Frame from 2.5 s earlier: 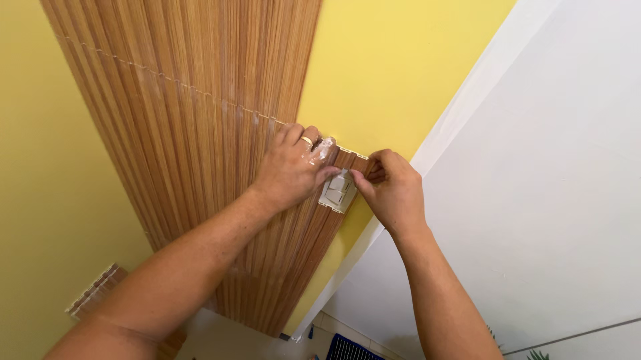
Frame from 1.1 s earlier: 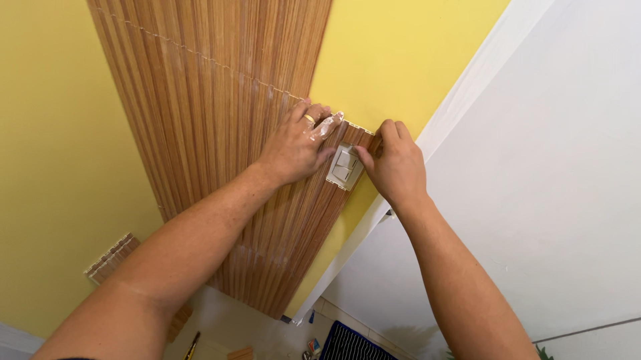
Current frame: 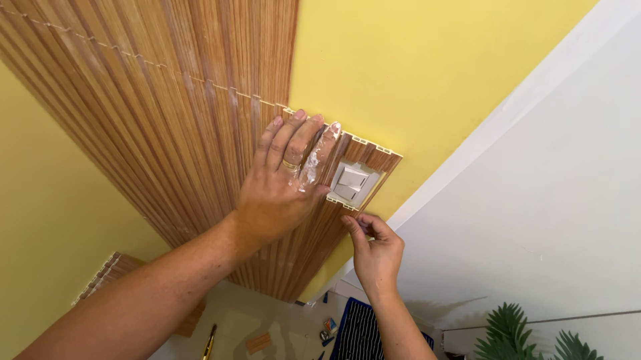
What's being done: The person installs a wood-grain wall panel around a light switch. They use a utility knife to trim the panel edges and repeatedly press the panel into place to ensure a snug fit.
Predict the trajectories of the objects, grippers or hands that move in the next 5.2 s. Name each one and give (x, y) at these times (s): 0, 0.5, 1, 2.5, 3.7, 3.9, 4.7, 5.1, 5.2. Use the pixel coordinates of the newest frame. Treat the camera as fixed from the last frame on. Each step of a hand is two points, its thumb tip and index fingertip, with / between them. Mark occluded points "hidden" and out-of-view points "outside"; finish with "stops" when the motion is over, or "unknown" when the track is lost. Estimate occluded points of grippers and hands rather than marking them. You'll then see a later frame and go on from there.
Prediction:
wood-grain wall panel with switch cutout: (311, 218) (310, 215) (306, 202) stops
left hand: (329, 191)/(332, 129) (326, 198)/(332, 132) (321, 192)/(325, 123) (323, 175)/(326, 115) (323, 172)/(325, 116) (322, 173)/(325, 117) (322, 169)/(325, 120) stops
right hand: (347, 219)/(351, 218) (336, 215)/(356, 223) (341, 221)/(357, 226) (342, 220)/(361, 219) (352, 161)/(374, 140) (349, 170)/(374, 142) (345, 154)/(350, 135) (341, 156)/(349, 134) (339, 158)/(347, 134)

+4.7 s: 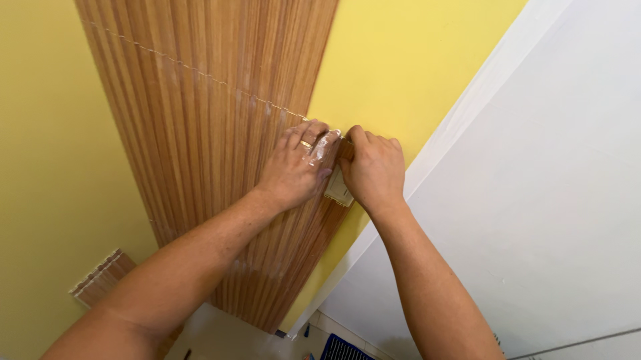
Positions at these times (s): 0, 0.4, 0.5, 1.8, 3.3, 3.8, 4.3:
wood-grain wall panel with switch cutout: (307, 220) (308, 218) (308, 218) (304, 208) (413, 128) (427, 96) (328, 198)
left hand: (329, 170)/(334, 133) (330, 168)/(335, 130) (329, 168)/(334, 130) (294, 226)/(273, 199) (224, 314)/(219, 314) unknown
right hand: (346, 158)/(351, 143) (343, 159)/(350, 142) (342, 160)/(349, 141) (354, 158)/(366, 156) unknown

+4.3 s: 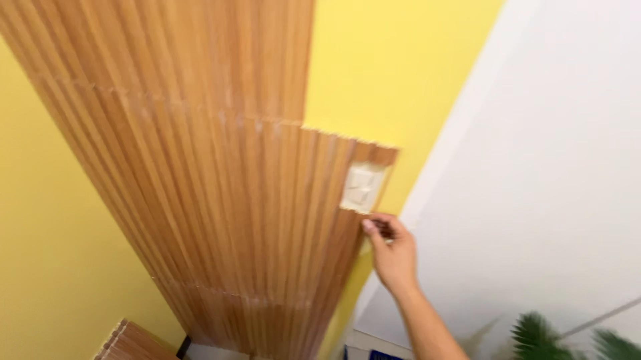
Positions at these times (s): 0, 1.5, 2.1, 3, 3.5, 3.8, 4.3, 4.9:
wood-grain wall panel with switch cutout: (329, 220) (304, 235) (282, 235) (286, 230) (301, 227) (309, 232) (313, 232) (288, 236)
yellow utility knife: hidden (327, 226) (323, 219) (302, 206) (302, 185) (307, 189) (314, 189) (305, 186)
right hand: (365, 221)/(368, 219) (362, 223)/(363, 227) (356, 223)/(356, 224) (358, 217)/(366, 223) (361, 223)/(373, 226) (410, 153)/(415, 151) (388, 156)/(388, 153) (389, 155)/(381, 153)

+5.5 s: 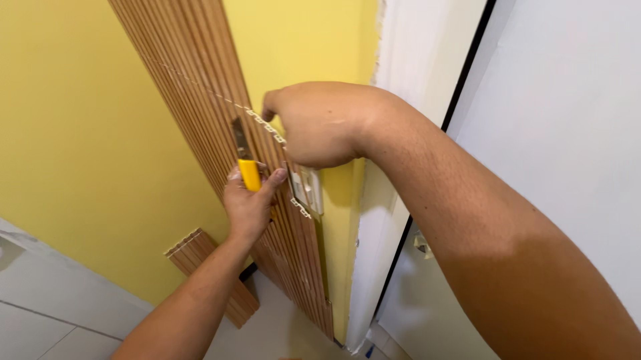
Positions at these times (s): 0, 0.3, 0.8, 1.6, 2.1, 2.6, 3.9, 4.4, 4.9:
wood-grain wall panel with switch cutout: (288, 208) (293, 220) (294, 213) (291, 178) (294, 174) (274, 172) (257, 191) (251, 189) (262, 191)
yellow utility knife: (248, 167) (231, 170) (238, 159) (270, 82) (287, 82) (285, 93) (275, 115) (253, 168) (266, 179)
left hand: (281, 172)/(262, 173) (262, 174)/(247, 168) (270, 163)/(254, 158) (304, 107)/(283, 93) (311, 106)/(292, 82) (304, 116)/(289, 89) (289, 133)/(278, 116) (245, 170)/(263, 162) (264, 187)/(276, 155)
right hand: (316, 147)/(278, 117) (300, 172)/(300, 172) (295, 158)/(294, 155) (340, 106)/(361, 83) (350, 108)/(370, 78) (325, 121)/(319, 102) (301, 136)/(306, 123) (296, 144)/(301, 130) (307, 140)/(315, 123)

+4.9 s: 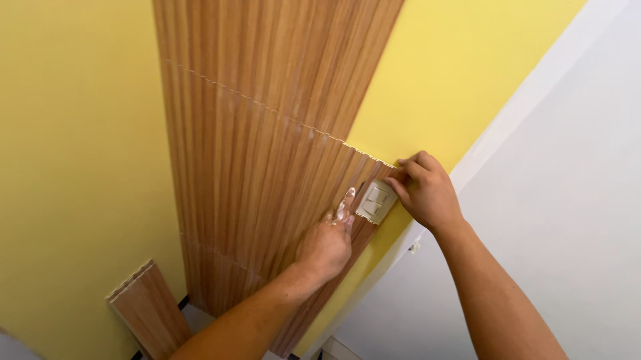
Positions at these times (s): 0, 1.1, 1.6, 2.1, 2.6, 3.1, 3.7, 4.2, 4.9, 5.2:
yellow utility knife: (346, 212) (352, 208) (357, 206) stops
left hand: (350, 219)/(348, 191) (355, 220)/(357, 182) (365, 204)/(355, 216) (365, 206)/(354, 223) (364, 206)/(354, 212) (364, 207)/(355, 212) (365, 208)/(353, 201) (364, 207)/(354, 221) (363, 208)/(354, 204) (363, 209)/(354, 205)

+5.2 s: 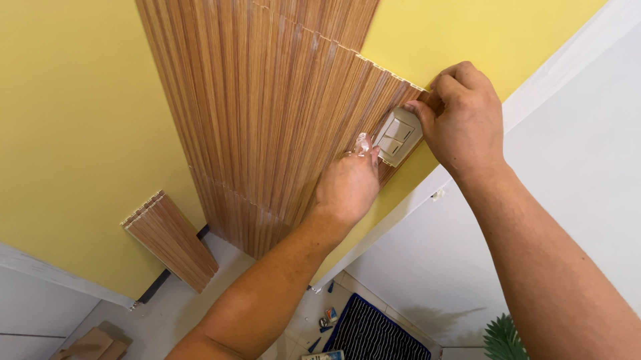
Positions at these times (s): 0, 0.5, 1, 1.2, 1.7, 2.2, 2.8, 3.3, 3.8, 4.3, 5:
yellow utility knife: (370, 149) (367, 150) (367, 153) (366, 154) (362, 162) (358, 167) (355, 172) (354, 176) (353, 180) (351, 184) (307, 192)
left hand: (375, 151)/(366, 146) (374, 152)/(361, 159) (373, 155)/(361, 153) (373, 156)/(362, 156) (367, 163)/(357, 156) (363, 168)/(353, 161) (360, 173)/(349, 170) (359, 177)/(348, 177) (357, 182)/(346, 186) (356, 185)/(345, 182) (325, 196)/(306, 166)
right hand: (410, 108)/(433, 105) (411, 105)/(434, 103) (412, 105)/(435, 104) (411, 105)/(435, 103) (412, 105)/(436, 103) (409, 104)/(433, 100) (409, 104)/(431, 99) (409, 105)/(431, 100) (410, 104)/(433, 101) (408, 103)/(430, 100) (406, 120)/(428, 99)

